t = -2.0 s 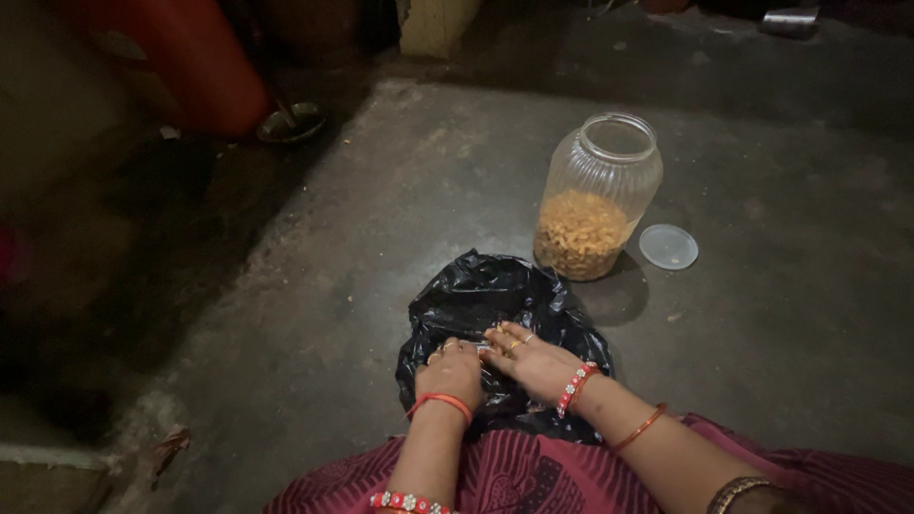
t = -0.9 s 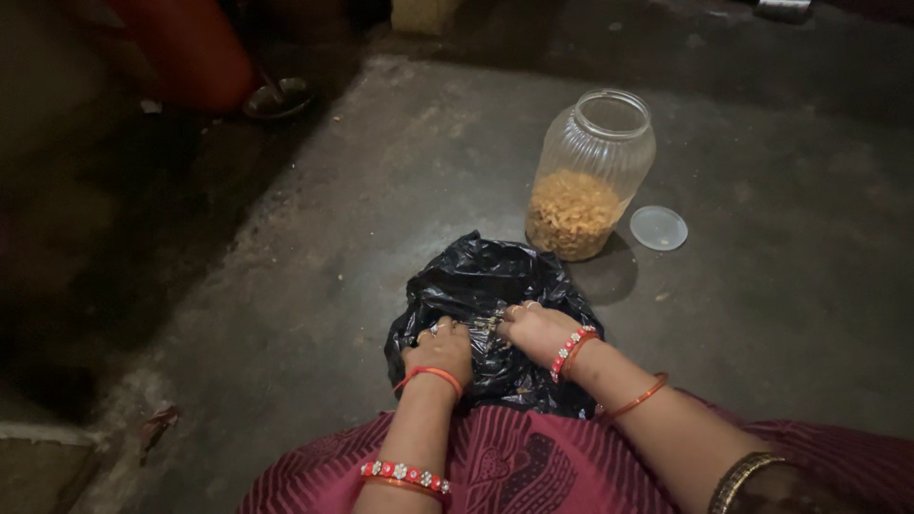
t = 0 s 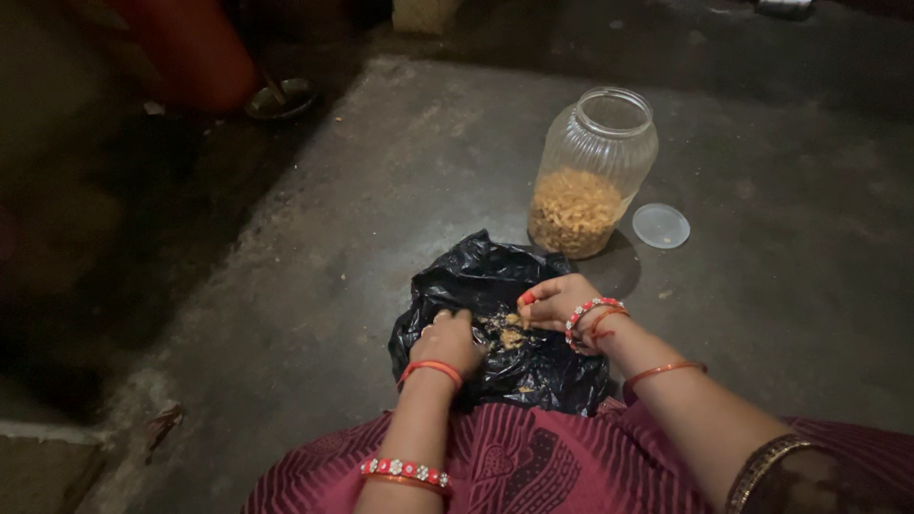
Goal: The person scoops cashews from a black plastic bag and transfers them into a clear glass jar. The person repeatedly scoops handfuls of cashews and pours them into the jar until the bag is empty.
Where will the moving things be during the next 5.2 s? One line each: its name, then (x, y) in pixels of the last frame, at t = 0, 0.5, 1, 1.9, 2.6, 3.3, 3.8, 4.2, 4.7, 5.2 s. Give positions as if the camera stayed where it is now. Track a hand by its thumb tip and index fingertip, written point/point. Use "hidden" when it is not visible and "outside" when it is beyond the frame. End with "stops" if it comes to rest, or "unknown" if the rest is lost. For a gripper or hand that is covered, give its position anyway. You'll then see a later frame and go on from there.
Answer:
black plastic bag: (494, 320) (500, 325) (500, 325) (500, 325) (500, 325) (519, 323) (511, 321) (512, 320) (511, 318) (506, 324)
handful of cashews: (518, 321) (468, 318) (465, 324) (453, 353) (458, 341) (437, 331) (429, 341) (430, 344) (436, 348) (447, 350)
left hand: (483, 351)/(465, 324) (453, 294)/(477, 297) (456, 304)/(476, 299) (448, 323)/(462, 328) (453, 316)/(466, 318) (426, 309)/(441, 305) (427, 317)/(432, 319) (426, 320)/(431, 318) (430, 325)/(439, 323) (445, 322)/(456, 324)
right hand: (525, 312)/(521, 304) (474, 315)/(466, 304) (511, 293)/(497, 283) (535, 332)/(525, 331) (517, 305)/(511, 296) (472, 343)/(462, 338) (470, 379)/(447, 373) (487, 346)/(477, 335) (483, 353)/(461, 337) (508, 347)/(495, 341)

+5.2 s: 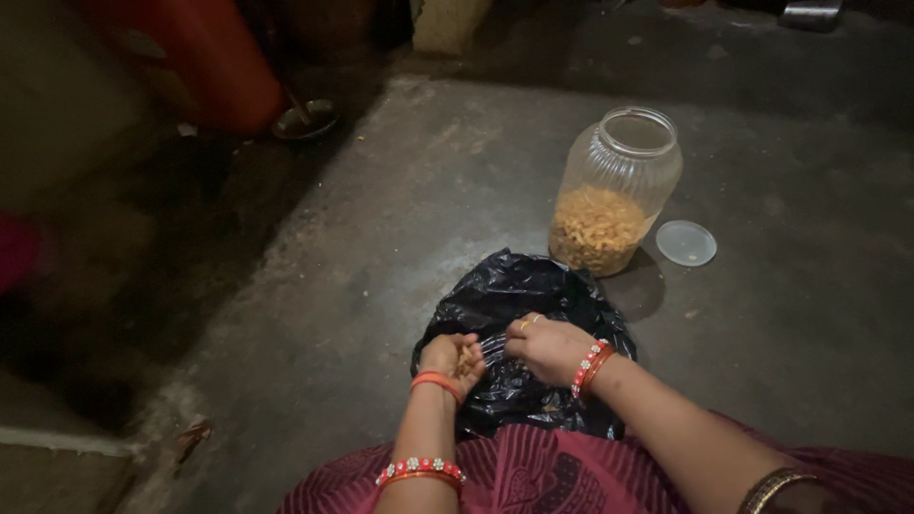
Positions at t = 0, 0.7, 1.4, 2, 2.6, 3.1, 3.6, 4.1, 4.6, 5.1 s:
handful of cashews: (464, 363) (467, 362) (466, 361) (468, 364) (467, 363) (494, 349) (507, 351) (489, 366) (490, 364) (507, 331)
left hand: (462, 335)/(473, 337) (460, 338)/(473, 340) (460, 336)/(472, 338) (462, 339)/(473, 339) (462, 339)/(473, 338) (486, 324)/(500, 326) (501, 328)/(518, 325) (482, 340)/(497, 343) (483, 336)/(497, 339) (493, 307)/(509, 302)
right hand: (527, 361)/(513, 355) (533, 358)/(526, 347) (551, 363)/(531, 353) (561, 349)/(553, 346) (566, 349)/(560, 348) (536, 321)/(532, 311) (541, 318)/(528, 310) (580, 349)/(569, 349) (581, 326)/(572, 322) (513, 300)/(512, 293)

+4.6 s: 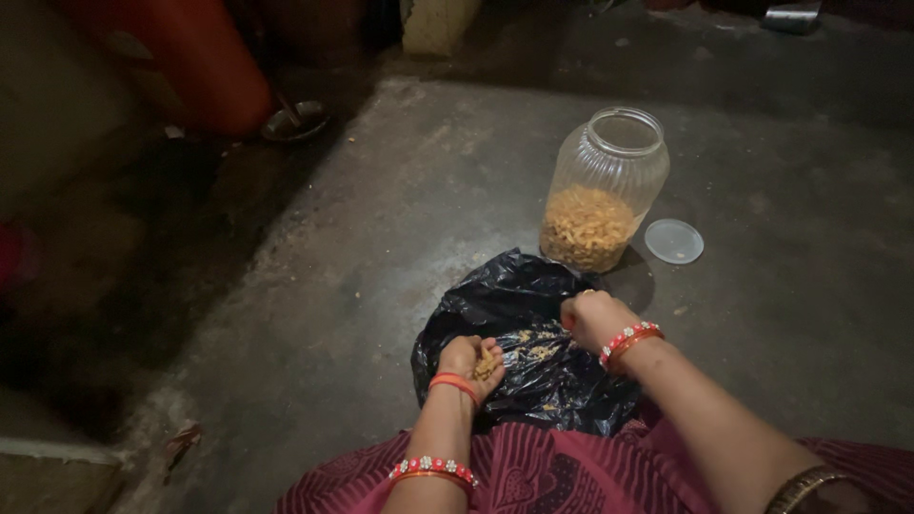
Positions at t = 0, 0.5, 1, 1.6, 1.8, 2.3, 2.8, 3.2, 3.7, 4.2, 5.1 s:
handful of cashews: (486, 366) (502, 332) (523, 308) (556, 274) (569, 260) (651, 114) hidden hidden hidden hidden hidden
left hand: (477, 337)/(492, 340) (488, 309)/(503, 303) (532, 284)/(534, 270) (551, 259)/(509, 222) (497, 247)/(460, 225) (469, 234)/(443, 221) (472, 229)/(446, 217) (503, 242)/(472, 220) (514, 243)/(480, 215) (582, 172)/(556, 123) (666, 130)/(638, 77)
right hand: (575, 326)/(566, 322) (507, 301)/(506, 294) (537, 278)/(515, 281) (548, 263)/(523, 264) (564, 230)/(554, 240) (669, 58)/(648, 91) (628, 61)/(630, 100) (593, 98)/(608, 115) (590, 103)/(596, 114) (665, 86)/(653, 70) (639, 185)/(644, 181)

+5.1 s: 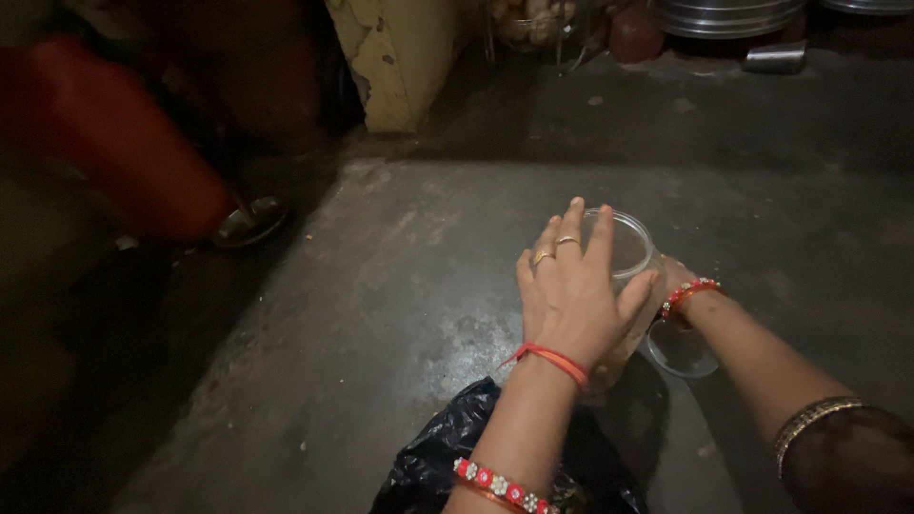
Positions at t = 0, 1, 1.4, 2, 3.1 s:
black plastic bag: (500, 464) (500, 464) (500, 464) (519, 479) (483, 461)
left hand: (649, 277)/(601, 207) (606, 362)/(516, 247) (532, 479)/(477, 369) outside outside
right hand: (629, 289)/(636, 279) (573, 279)/(560, 263) (561, 382)/(540, 374) outside outside

